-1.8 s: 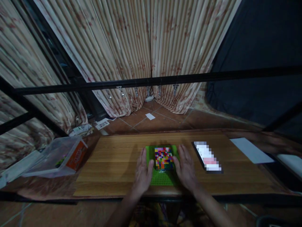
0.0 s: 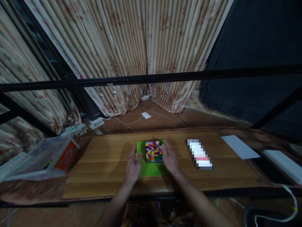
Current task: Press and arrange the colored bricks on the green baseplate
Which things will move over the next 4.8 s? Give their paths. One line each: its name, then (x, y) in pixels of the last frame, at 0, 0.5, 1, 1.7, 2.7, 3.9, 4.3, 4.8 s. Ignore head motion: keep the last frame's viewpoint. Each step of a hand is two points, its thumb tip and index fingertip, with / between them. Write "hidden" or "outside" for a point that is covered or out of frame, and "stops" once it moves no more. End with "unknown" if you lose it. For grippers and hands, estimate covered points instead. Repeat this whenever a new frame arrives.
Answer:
left hand: (140, 153)/(136, 146) (151, 149)/(146, 141) (153, 151)/(146, 142) (144, 136)/(146, 132) (142, 144)/(144, 138) (151, 165)/(146, 140) (149, 167)/(142, 149) (147, 173)/(146, 162)
right hand: (162, 146)/(163, 140) (161, 150)/(161, 142) (160, 150)/(160, 143) (160, 133)/(154, 130) (163, 141)/(158, 135) (156, 166)/(157, 141) (167, 168)/(172, 153) (169, 180)/(165, 172)

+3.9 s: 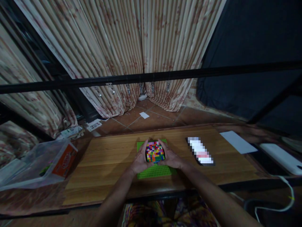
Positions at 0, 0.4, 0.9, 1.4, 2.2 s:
left hand: (154, 164)/(148, 140) (152, 166)/(144, 149) (150, 173)/(148, 162) (150, 173)/(147, 163) (152, 170)/(148, 155)
right hand: (158, 165)/(158, 140) (170, 166)/(174, 152) (173, 178)/(168, 170) (173, 178)/(170, 170) (164, 165)/(162, 155)

